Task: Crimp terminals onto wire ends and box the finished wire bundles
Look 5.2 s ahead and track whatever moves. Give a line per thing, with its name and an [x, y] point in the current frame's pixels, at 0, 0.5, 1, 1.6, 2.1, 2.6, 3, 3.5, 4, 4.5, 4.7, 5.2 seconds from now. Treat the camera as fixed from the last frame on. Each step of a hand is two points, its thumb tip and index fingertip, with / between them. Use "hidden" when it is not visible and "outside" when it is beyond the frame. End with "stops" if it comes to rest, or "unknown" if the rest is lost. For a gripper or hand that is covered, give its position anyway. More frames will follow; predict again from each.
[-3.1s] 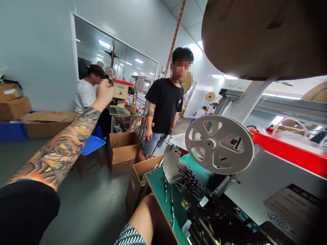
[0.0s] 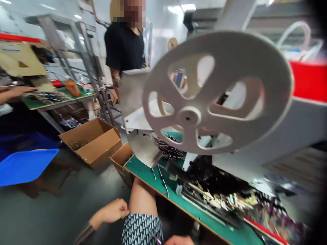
short black multi-wire cable: hidden [210, 220] [198, 218] [201, 220] [204, 220] [209, 214] [213, 213] [214, 211] [214, 208] [208, 213] [209, 214] [207, 208]
left hand: [138, 216]/[130, 222] [210, 225]/[214, 224] [206, 226]/[203, 228] [208, 226]/[200, 226] [200, 223]/[202, 227] [209, 220]/[206, 225] [207, 213]/[211, 215] [208, 210]/[212, 211] [208, 209]/[212, 210] [207, 213]/[206, 221] [206, 214]/[206, 222] [203, 209]/[203, 213]

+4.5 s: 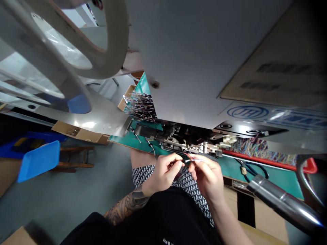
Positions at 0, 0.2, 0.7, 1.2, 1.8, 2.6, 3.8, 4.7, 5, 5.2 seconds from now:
short black multi-wire cable: [185, 161] [186, 162] [185, 157] [185, 156] [186, 157] [185, 154] [186, 154] [186, 158] [186, 155] [185, 155]
left hand: [183, 162]/[183, 167] [183, 163]/[183, 168] [181, 159]/[182, 161] [180, 157]/[182, 159] [181, 158]/[183, 160] [178, 154]/[182, 154] [180, 156]/[181, 157] [179, 158]/[181, 161] [179, 156]/[181, 159] [179, 155]/[181, 158]
right hand: [194, 158]/[188, 155] [194, 160]/[189, 158] [194, 151]/[190, 163] [193, 151]/[188, 160] [195, 155]/[193, 159] [193, 153]/[190, 156] [194, 151]/[190, 159] [193, 154]/[193, 164] [192, 150]/[191, 162] [192, 149]/[191, 161]

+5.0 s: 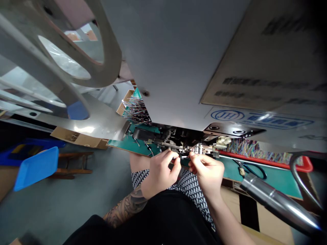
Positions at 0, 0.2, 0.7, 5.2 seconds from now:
short black multi-wire cable: [183, 157] [183, 157] [174, 166] hidden
left hand: [177, 158]/[179, 161] [177, 158]/[179, 161] [178, 169]/[181, 172] unknown
right hand: [189, 152]/[189, 164] [190, 151]/[189, 163] [194, 173]/[195, 171] unknown

